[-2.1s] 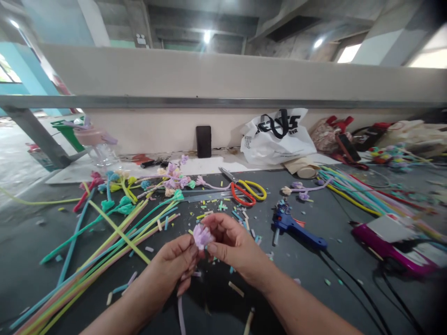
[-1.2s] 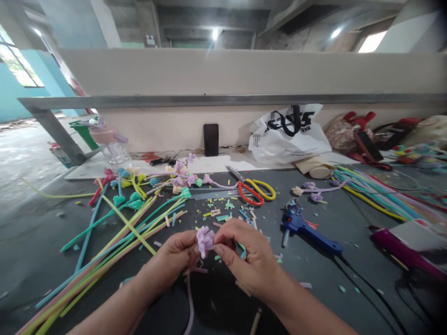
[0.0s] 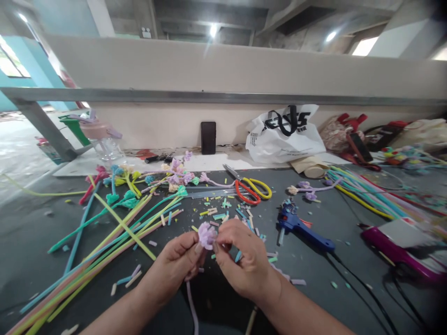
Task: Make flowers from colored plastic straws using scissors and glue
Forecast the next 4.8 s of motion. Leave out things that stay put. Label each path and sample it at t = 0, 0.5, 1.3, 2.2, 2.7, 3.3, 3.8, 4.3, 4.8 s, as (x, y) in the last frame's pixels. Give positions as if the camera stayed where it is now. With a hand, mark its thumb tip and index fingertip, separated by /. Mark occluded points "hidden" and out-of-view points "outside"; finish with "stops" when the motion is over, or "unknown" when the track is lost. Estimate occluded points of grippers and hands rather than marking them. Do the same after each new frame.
lilac straw flower with stem: (207, 235) (206, 241) (208, 243) (202, 252) (207, 259) (209, 267) (209, 275) (211, 283) (206, 242)
left hand: (205, 243)/(202, 259) (200, 245)/(198, 261) (188, 253)/(199, 255) (199, 259)/(195, 271) (199, 266)/(196, 282) (201, 270)/(199, 286) (201, 274)/(199, 292) (203, 278)/(199, 298) (199, 247)/(194, 265)
right hand: (219, 246)/(217, 252) (219, 243)/(213, 239) (215, 240)/(213, 247) (216, 232)/(209, 233) (213, 252)/(209, 251) (214, 261)/(207, 261) (212, 271)/(209, 266) (212, 266)/(210, 274) (218, 234)/(214, 239)

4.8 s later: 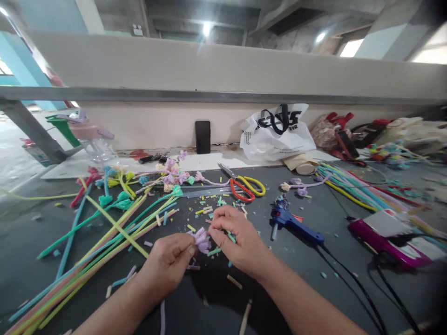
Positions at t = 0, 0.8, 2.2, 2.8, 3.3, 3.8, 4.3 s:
lilac straw flower with stem: (202, 240) (200, 240) (198, 237) (199, 238) (193, 251) (205, 269) (205, 275)
left hand: (195, 246)/(190, 264) (192, 245)/(192, 260) (199, 238)/(194, 259) (200, 244)/(195, 259) (190, 263)/(190, 274) (201, 271)/(201, 288) (203, 277)/(201, 296)
right hand: (213, 232)/(209, 237) (209, 240)/(205, 242) (213, 245)/(207, 239) (212, 244)/(209, 250) (220, 225)/(213, 227) (206, 253)/(210, 258) (209, 253)/(211, 264)

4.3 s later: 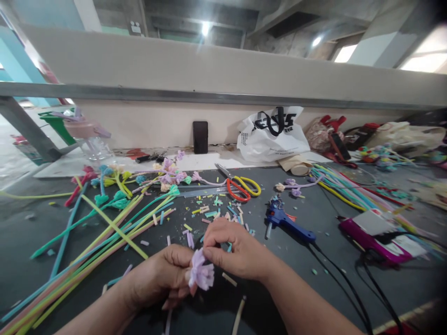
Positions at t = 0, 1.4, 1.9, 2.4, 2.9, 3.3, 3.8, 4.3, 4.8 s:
lilac straw flower with stem: (200, 272) (204, 282) (196, 256) (187, 222) (194, 231) (202, 238) (190, 239) (190, 244) (192, 233)
left hand: (199, 273)/(196, 292) (195, 281)/(190, 298) (189, 265)/(189, 282) (195, 231)/(192, 245) (202, 242)/(200, 264) (203, 249)/(204, 251) (202, 254)/(197, 222) (197, 252)/(197, 235) (191, 244)/(190, 221)
right hand: (204, 250)/(207, 261) (209, 260)/(198, 272) (213, 243)/(196, 233) (197, 236)/(188, 241) (193, 243)/(183, 240) (199, 245)/(194, 254) (204, 247)/(199, 254) (193, 252)/(195, 254) (200, 235)/(206, 250)

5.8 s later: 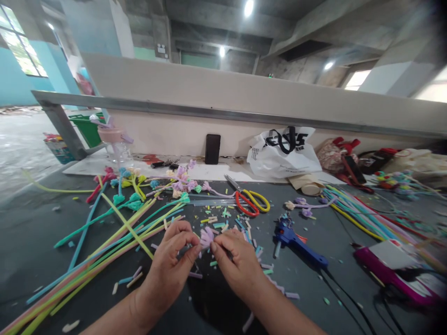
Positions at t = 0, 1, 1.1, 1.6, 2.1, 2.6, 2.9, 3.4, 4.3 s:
lilac straw flower with stem: (207, 238) (212, 248) (209, 254) (206, 268) (202, 269) (208, 271) (204, 279) (204, 279) (207, 271)
left hand: (196, 244)/(199, 248) (186, 241)/(192, 237) (188, 245)/(195, 239) (199, 256)/(210, 258) (198, 256)/(206, 258) (202, 250)/(210, 253) (206, 264)/(212, 263) (205, 261)/(208, 269) (205, 258)/(210, 265)
right hand: (213, 244)/(217, 259) (223, 252)/(222, 261) (220, 256)/(220, 264) (218, 267)/(219, 273) (216, 269)/(218, 278) (222, 270)/(221, 278) (218, 275)/(217, 280) (219, 277)/(217, 282) (223, 269)/(218, 278)

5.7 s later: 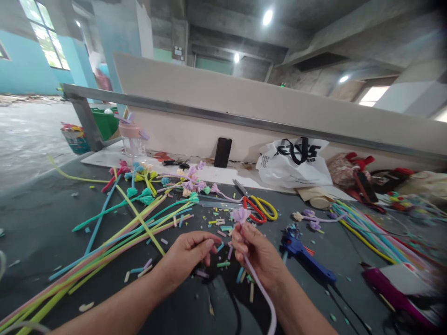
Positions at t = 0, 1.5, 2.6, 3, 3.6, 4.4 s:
lilac straw flower with stem: (241, 216) (220, 190) stops
bunch of long pastel straws: (120, 242) (120, 242) (120, 242) (120, 242) (120, 242) (106, 248)
left hand: (216, 241)/(221, 243) (203, 238)/(206, 242) (208, 231)/(210, 234) (209, 232)/(210, 227) (113, 238)/(116, 241) (105, 245)/(108, 252)
right hand: (241, 226)/(236, 228) (205, 236)/(207, 239) (215, 225)/(211, 226) (217, 224)/(213, 224) (220, 222)/(215, 226) (208, 231)/(208, 238)

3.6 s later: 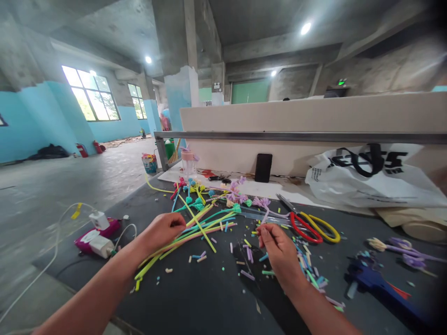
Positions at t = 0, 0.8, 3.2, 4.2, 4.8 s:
long pink straw: hidden hidden (238, 219) (203, 242) (205, 244)
short beige straw piece: hidden hidden hidden outside (306, 301)
left hand: (185, 227)/(186, 231) (179, 233)/(179, 239) (178, 227)/(181, 223) (241, 249)/(248, 251) (246, 250)/(250, 252)
right hand: (262, 228)/(258, 233) (252, 236)/(252, 242) (289, 227)/(282, 230) outside (313, 229)/(312, 224)

